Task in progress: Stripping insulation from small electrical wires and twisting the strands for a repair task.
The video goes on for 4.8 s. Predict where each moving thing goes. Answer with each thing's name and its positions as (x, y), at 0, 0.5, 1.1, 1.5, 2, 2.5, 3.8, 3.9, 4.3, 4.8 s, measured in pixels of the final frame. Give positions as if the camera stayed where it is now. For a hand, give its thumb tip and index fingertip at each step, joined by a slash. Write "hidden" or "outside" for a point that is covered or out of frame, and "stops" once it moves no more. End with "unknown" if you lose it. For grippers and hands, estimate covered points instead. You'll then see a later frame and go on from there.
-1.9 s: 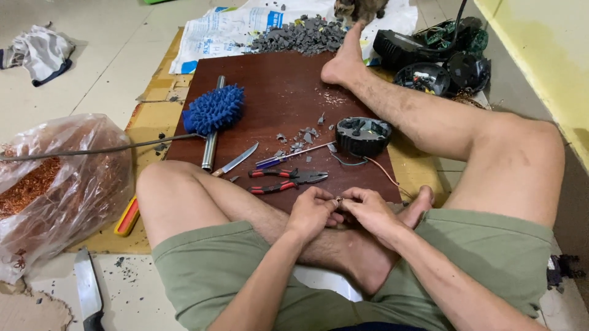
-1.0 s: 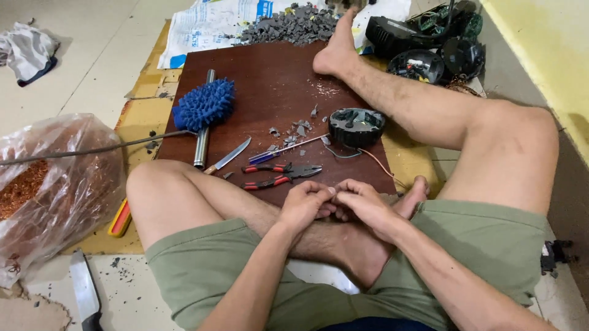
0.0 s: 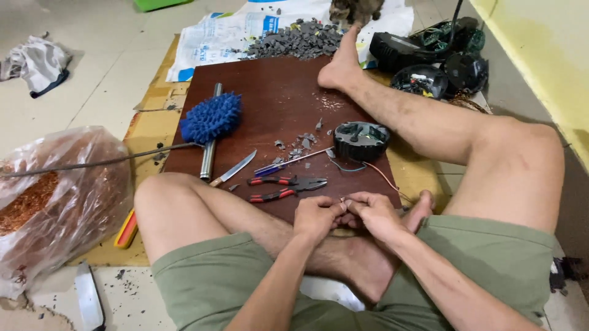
small copper wire piece: (343, 203) (340, 202) (338, 202) (341, 206) (338, 205) (325, 194) (341, 202) (340, 201) (339, 205) (337, 206)
left hand: (342, 209)/(340, 207) (340, 208)/(336, 204) (338, 205)/(334, 205) (340, 210)/(337, 208) (338, 210)/(332, 205) (322, 193)/(322, 193) (338, 205)/(335, 201) (340, 205)/(336, 201) (339, 209)/(334, 200) (339, 210)/(332, 197)

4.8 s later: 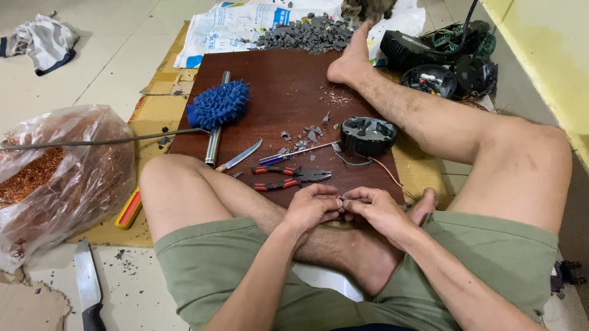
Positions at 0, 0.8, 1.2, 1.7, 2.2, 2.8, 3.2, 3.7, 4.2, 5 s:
small copper wire piece: (341, 200) (344, 181) (336, 187) (326, 186) (330, 188) (329, 195) (332, 192) (336, 192) (330, 189) (334, 193)
left hand: (343, 204)/(336, 191) (337, 188)/(334, 191) (325, 191)/(325, 192) (321, 187)/(322, 179) (325, 189)/(326, 182) (329, 199)/(328, 188) (331, 192)/(329, 188) (333, 192)/(334, 196) (323, 187)/(325, 189) (329, 193)/(327, 187)
right hand: (343, 205)/(339, 200) (362, 175)/(355, 183) (362, 184)/(358, 182) (335, 194)/(331, 188) (334, 193)/(328, 193) (332, 200)/(331, 198) (331, 198)/(330, 197) (341, 196)/(341, 195) (337, 196)/(341, 193) (336, 197)/(331, 200)

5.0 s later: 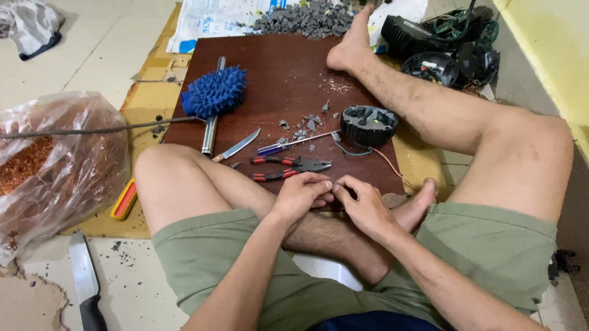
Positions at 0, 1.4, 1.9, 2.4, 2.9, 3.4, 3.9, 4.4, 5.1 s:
left hand: (329, 186)/(327, 180) (332, 189)/(329, 182) (327, 188)/(323, 178) (328, 184)/(324, 180) (328, 185)/(328, 186) (334, 194)/(334, 203) (333, 186)/(330, 181) stops
right hand: (335, 190)/(331, 193) (339, 186)/(334, 196) (331, 192)/(330, 191) (332, 190)/(331, 189) (332, 191)/(332, 192) (344, 184)/(345, 186) (345, 183)/(337, 184) (344, 189)/(340, 194) (345, 183)/(344, 183)

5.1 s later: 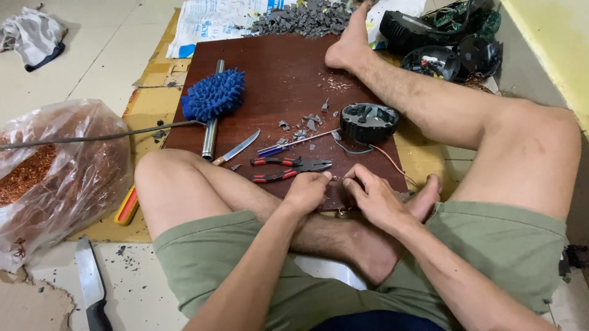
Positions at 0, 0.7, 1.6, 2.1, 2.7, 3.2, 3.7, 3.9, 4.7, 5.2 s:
small copper wire piece: (336, 178) (337, 181) (346, 179) (339, 192) (337, 183) (341, 187) (341, 187) (342, 188) (342, 188) (344, 184)
left hand: (328, 178)/(331, 186) (335, 187)/(334, 180) (328, 187)/(330, 179) (333, 192)/(332, 190) (327, 182)/(329, 178) (334, 190)/(337, 187) (330, 187)/(335, 186) (335, 189)/(338, 195) (337, 188)/(338, 202) (336, 181)/(336, 183)

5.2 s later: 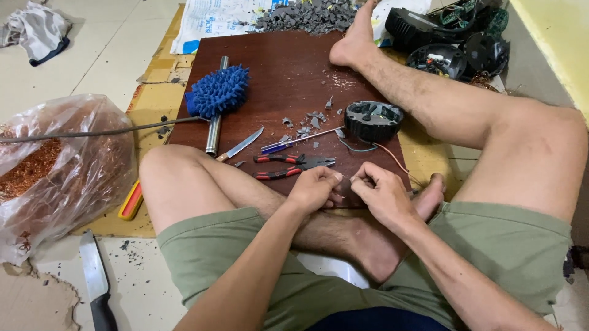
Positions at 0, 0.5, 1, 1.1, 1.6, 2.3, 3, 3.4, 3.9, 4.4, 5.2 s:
small copper wire piece: (346, 180) (342, 179) (341, 179) (341, 180) (342, 183) (345, 188) (342, 186) (339, 181) (344, 182) (344, 192) (351, 185)
left hand: (338, 177)/(339, 180) (334, 174)/(337, 180) (337, 183)/(341, 177) (337, 183)/(341, 177) (337, 184)/(341, 188) (338, 192)/(342, 200) (338, 190)/(338, 188) (334, 177)/(337, 189) (341, 185)/(342, 184) (341, 204)/(346, 193) (349, 194)/(346, 196)
right hand: (352, 183)/(353, 187) (355, 184)/(353, 189) (348, 185)/(342, 186) (346, 185)/(340, 185) (343, 189)/(344, 188) (352, 188)/(351, 184) (348, 182)/(350, 201) (347, 182)/(344, 188) (349, 183)/(347, 191) (351, 191)/(352, 198) (354, 179)/(349, 188)

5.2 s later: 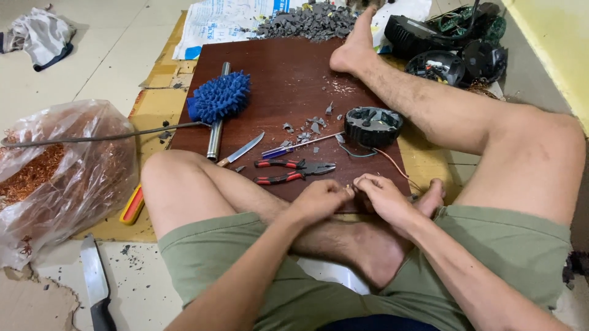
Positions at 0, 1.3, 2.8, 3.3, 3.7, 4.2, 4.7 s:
small copper wire piece: (352, 188) (340, 182) (345, 192) (342, 196) (340, 196) (340, 198) (349, 198)
left hand: (350, 198)/(347, 200) (334, 191)/(331, 188) (342, 195)/(339, 189) (335, 195)/(334, 197) (337, 207)/(335, 195) (334, 201)/(334, 202) (344, 203)/(343, 205)
right hand: (355, 183)/(350, 192) (356, 190)/(358, 194) (351, 201)/(349, 197) (344, 202)/(350, 201) (349, 204)/(352, 203) (347, 206)/(348, 192) (352, 195)/(349, 204)

